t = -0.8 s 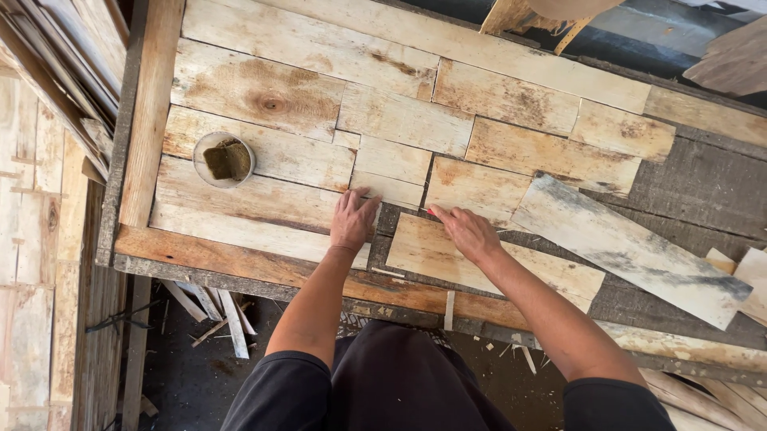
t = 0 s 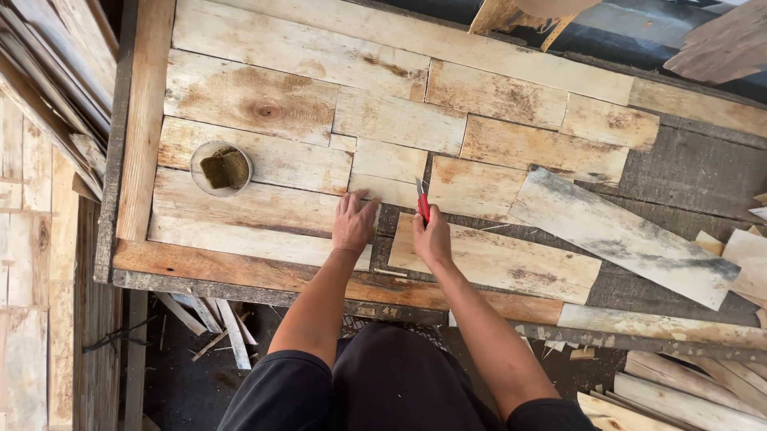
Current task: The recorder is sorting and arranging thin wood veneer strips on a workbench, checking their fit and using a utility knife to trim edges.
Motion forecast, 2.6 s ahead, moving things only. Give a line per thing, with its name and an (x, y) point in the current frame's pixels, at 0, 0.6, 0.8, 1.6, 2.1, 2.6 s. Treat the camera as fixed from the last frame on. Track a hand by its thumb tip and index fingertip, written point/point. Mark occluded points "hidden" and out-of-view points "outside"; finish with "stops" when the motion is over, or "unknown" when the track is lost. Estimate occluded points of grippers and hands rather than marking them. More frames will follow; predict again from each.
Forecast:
red utility knife: (423, 204) (429, 201) (426, 200) (448, 229) (447, 215) (448, 215)
right hand: (417, 213)/(421, 211) (412, 206)/(417, 205) (408, 204)/(417, 202) (438, 234)/(440, 230) (444, 225)/(458, 202) (446, 227)/(458, 200)

